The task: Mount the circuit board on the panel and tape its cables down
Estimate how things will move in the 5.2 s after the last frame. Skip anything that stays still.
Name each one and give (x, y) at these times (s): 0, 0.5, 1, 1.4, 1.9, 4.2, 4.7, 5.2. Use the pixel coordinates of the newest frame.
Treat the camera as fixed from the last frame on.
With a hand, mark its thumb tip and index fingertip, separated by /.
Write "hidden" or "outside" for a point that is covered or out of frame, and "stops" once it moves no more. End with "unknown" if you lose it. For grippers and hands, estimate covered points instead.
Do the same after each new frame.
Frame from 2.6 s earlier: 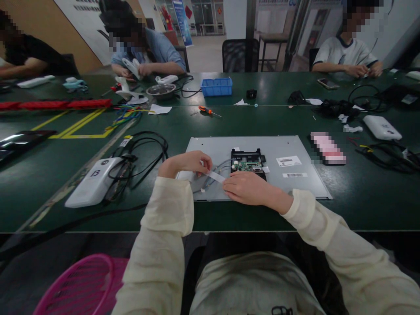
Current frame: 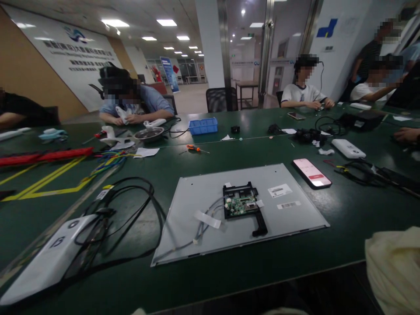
short white tape piece: (259, 204) (259, 204) (262, 204) (265, 206) (269, 196) stops

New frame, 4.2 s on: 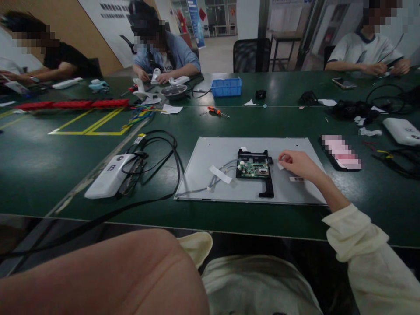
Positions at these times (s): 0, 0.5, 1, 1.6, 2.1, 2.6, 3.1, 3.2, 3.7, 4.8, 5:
long white tape strip: (220, 174) (220, 174) (220, 174) (220, 174) (220, 174) (220, 174) (210, 161) stops
short white tape piece: (243, 149) (243, 149) (243, 149) (243, 149) (244, 145) (244, 146) (244, 146) (244, 146) (243, 148) (247, 145) (268, 141)
right hand: (282, 163)/(280, 162) (280, 163)/(278, 163) (279, 163)/(276, 162) (277, 162)/(275, 163) (276, 161)/(274, 162) (277, 161)/(274, 161) (279, 160)/(276, 160) (280, 159)/(277, 159) (280, 156)/(276, 154) (250, 143)/(248, 145) (269, 143)/(266, 143)

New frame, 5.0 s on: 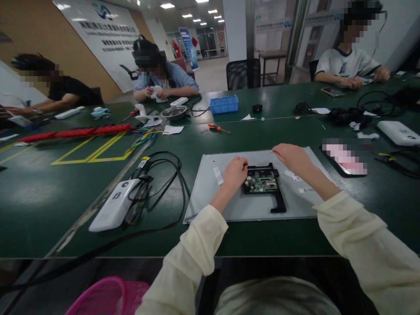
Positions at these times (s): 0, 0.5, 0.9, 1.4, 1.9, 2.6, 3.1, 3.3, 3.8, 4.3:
short white tape piece: (274, 152) (280, 160) (280, 160) (280, 160) (281, 162) (282, 156) (280, 163) (280, 164) (272, 164) (264, 164)
right hand: (276, 154)/(272, 155) (292, 163)/(285, 161) (292, 174)/(287, 174) (291, 164)/(285, 159) (285, 162)/(281, 162) (286, 161)/(279, 156) (281, 165)/(282, 166) (284, 162)/(285, 167) (269, 165)/(266, 167) (268, 166)/(265, 166)

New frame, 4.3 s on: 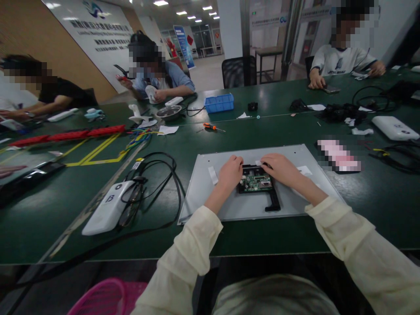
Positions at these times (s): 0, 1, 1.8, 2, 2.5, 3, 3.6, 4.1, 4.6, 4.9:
long white tape strip: (213, 175) (213, 175) (213, 175) (213, 175) (213, 175) (213, 175) (212, 175) (213, 176) (223, 197) (221, 196)
short white tape piece: hidden (285, 173) (276, 182) (275, 182) (275, 181) (276, 182) hidden hidden hidden (275, 183)
left hand: (240, 166)/(244, 166) (271, 187)/(273, 180) (271, 188)/(272, 177) (271, 188)/(273, 179) (269, 189)/(275, 186) (270, 189)/(276, 180) (212, 171)/(212, 162) (207, 170)/(211, 166) (214, 186)/(214, 182) (213, 190)/(216, 183)
right hand: (263, 165)/(260, 165) (286, 172)/(282, 170) (279, 183)/(275, 182) (278, 183)/(273, 180) (278, 181)/(273, 175) (276, 178)/(275, 180) (267, 171)/(265, 171) (264, 175)/(260, 175) (247, 203)/(236, 191) (240, 225)/(228, 203)

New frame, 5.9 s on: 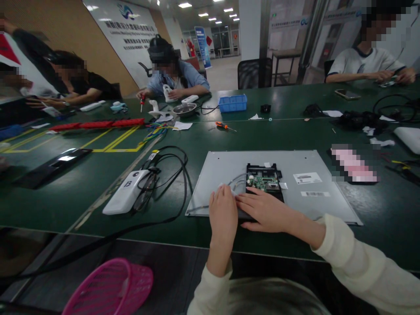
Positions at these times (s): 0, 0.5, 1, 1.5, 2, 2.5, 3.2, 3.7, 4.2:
long white tape strip: (234, 196) (235, 198) (232, 193) (230, 192) (228, 193) (229, 193) (227, 191) (234, 195) (234, 195)
left hand: (231, 196)/(233, 193) (230, 195)/(231, 190) (230, 196)/(227, 186) (229, 197)/(225, 185) (227, 197)/(225, 186) (229, 196)/(227, 187) (233, 197)/(229, 187) (236, 198)/(231, 186) (241, 200)/(236, 188)
right hand: (242, 226)/(236, 206) (243, 227)/(237, 209) (243, 221)/(235, 208) (240, 218)/(232, 206) (240, 214)/(231, 208) (243, 214)/(233, 207) (261, 196)/(250, 183) (200, 284)/(182, 243) (333, 179)/(340, 166)

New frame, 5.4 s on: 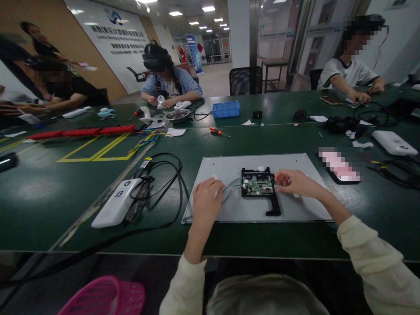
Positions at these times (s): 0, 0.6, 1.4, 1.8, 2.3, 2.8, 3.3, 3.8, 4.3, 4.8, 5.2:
short white tape piece: (261, 168) (261, 168) (269, 161) (274, 157) (283, 169) (285, 169) stops
short white tape piece: (277, 187) (301, 169) (292, 172) (299, 168) hidden hidden hidden (302, 176) (305, 174) (304, 179) (295, 173)
left hand: (222, 189)/(227, 189) (222, 189)/(227, 185) (262, 169)/(261, 171) (273, 163)/(273, 163) (270, 166)/(272, 160) (252, 175)/(254, 167) (248, 174)/(250, 167) stops
right hand: (279, 190)/(276, 183) (297, 173)/(294, 169) (287, 172)/(282, 170) (295, 168)/(288, 164) (288, 173)/(281, 166) (280, 182)/(279, 169) (287, 177)/(284, 167) (292, 178)/(291, 173) (296, 174)/(295, 173) (296, 181)/(295, 182) (289, 174)/(289, 170)

